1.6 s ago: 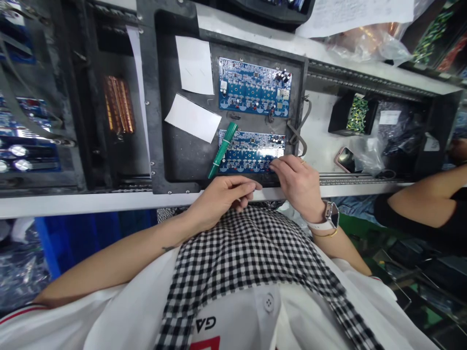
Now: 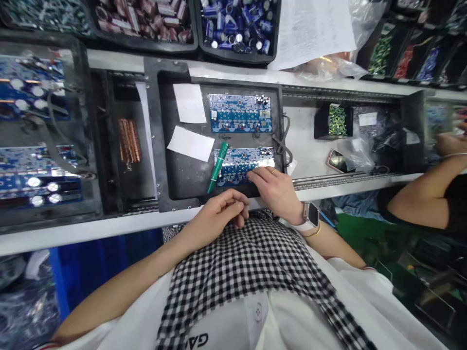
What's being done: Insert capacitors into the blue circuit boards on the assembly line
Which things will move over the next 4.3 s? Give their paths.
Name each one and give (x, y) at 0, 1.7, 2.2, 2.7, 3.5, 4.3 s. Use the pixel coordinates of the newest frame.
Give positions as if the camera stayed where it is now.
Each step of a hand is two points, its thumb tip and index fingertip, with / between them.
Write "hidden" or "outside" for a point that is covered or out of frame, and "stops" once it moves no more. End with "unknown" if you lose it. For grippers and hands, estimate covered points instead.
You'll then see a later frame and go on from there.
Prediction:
left hand: (246, 204)/(248, 206) outside (137, 124)/(150, 117) (236, 232)/(234, 229) (228, 213)/(230, 219) (247, 125)/(254, 126)

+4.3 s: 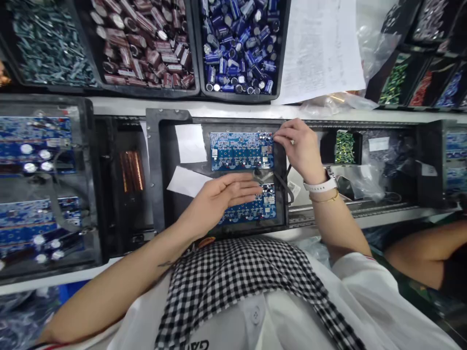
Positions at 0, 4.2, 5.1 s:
left hand: (246, 183)/(255, 178) (217, 106)/(221, 90) (275, 44)/(272, 21)
right hand: (279, 135)/(272, 138) (255, 146)/(252, 117) (295, 206)/(290, 200)

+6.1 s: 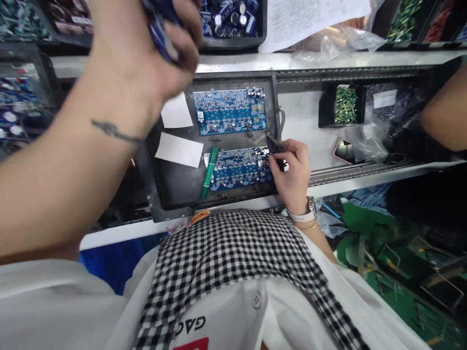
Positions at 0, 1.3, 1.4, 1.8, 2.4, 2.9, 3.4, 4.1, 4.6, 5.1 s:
handful of blue capacitors: (164, 29) (214, 185) (213, 177) (227, 172) (227, 158) (225, 155) (224, 154) (227, 159) (226, 157) (223, 155)
blue capacitor: hidden hidden (239, 147) (245, 112) (240, 110) (241, 106) (235, 111) (244, 110) stops
left hand: (164, 9)/(216, 11) (224, 152)/(232, 171) (222, 149)/(232, 165) (235, 146)/(243, 150) (228, 131)/(235, 134) (229, 129)/(232, 132) (228, 130)/(229, 133) (231, 136)/(234, 139) (233, 131)/(244, 136) (228, 141)/(232, 138)
right hand: (275, 158)/(272, 160) (232, 172)/(218, 160) (239, 146)/(229, 137) (246, 110)/(237, 109) (243, 107)/(231, 108) (243, 107)/(232, 110) (239, 114)/(224, 112) (241, 124)/(231, 121) (251, 112)/(245, 109) (250, 110)/(246, 110)

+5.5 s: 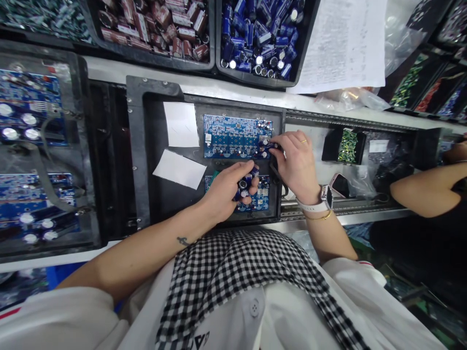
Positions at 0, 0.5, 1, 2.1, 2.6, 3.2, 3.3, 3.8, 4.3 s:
handful of blue capacitors: (245, 185) (251, 191) (242, 215) (243, 248) (237, 245) (242, 250) (241, 250) (244, 241) (255, 242)
blue capacitor: hidden (266, 169) (273, 154) stops
blue capacitor: hidden hidden hidden hidden hidden hidden hidden (257, 227) (272, 208)
left hand: (256, 162)/(258, 171) (261, 170)/(267, 168) (254, 197)/(253, 199) (256, 236)/(265, 231) (248, 224)/(255, 237) (252, 238)/(261, 237) (253, 242)/(262, 237) (256, 223)/(258, 237) (258, 239)/(270, 237)
right hand: (273, 148)/(269, 143) (274, 167)/(271, 160) (276, 159)/(277, 157) (269, 212)/(258, 205) (268, 215)/(254, 206) (270, 217)/(265, 210) (269, 218)/(264, 211) (265, 236)/(257, 224) (273, 210)/(270, 201)

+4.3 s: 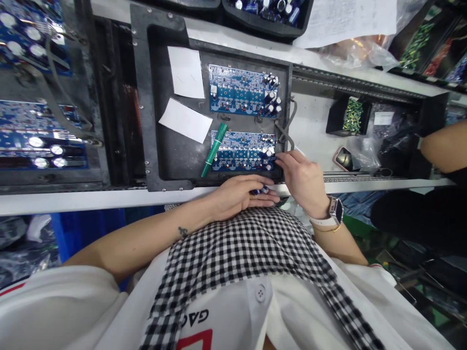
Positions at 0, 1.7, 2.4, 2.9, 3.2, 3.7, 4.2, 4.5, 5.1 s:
green marker pen: (214, 150) (214, 150) (192, 137) (190, 144) (189, 150) (197, 154) (204, 159) stops
printed paper sheet: (350, 18) (350, 18) (350, 18) (350, 18) (350, 18) (350, 18) outside outside (351, 98)
left hand: (264, 187)/(275, 185) outside (200, 142)/(179, 142) (201, 146)/(198, 137) (204, 146)/(201, 135) (206, 134)/(201, 122) (335, 42)/(342, 20) (340, 11)/(335, 15) (297, 154)/(319, 163)
right hand: (278, 162)/(275, 157) (282, 171)/(282, 164) (282, 174)/(282, 168) (281, 172)/(281, 168) (282, 172)/(282, 168) (283, 170)/(282, 165) (281, 172)/(277, 165) (289, 167)/(279, 164) outside/(372, 98)

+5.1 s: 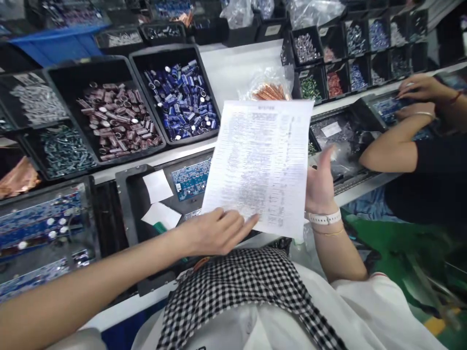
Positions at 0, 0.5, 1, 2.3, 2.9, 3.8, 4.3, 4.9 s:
printed paper sheet: (259, 167) (251, 179) (241, 183) (236, 189) stops
left hand: (237, 226)/(261, 222) (211, 204)/(203, 185) (211, 206)/(206, 196) (207, 211)/(202, 200) stops
right hand: (322, 148)/(275, 160) (282, 191)/(273, 184) (276, 193)/(272, 190) (272, 163)/(269, 159) (271, 158)/(268, 152) stops

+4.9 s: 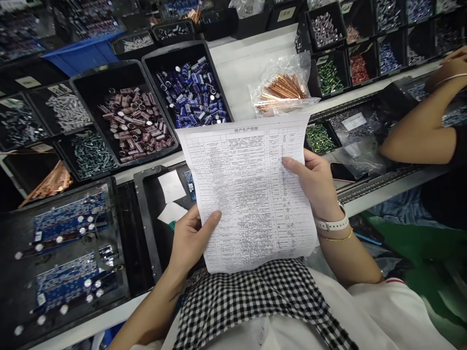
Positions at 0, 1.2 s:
printed paper sheet: (252, 193) (227, 178)
left hand: (220, 213)/(216, 200) (206, 211)/(200, 199)
right hand: (284, 160)/(281, 151) (277, 204)/(271, 193)

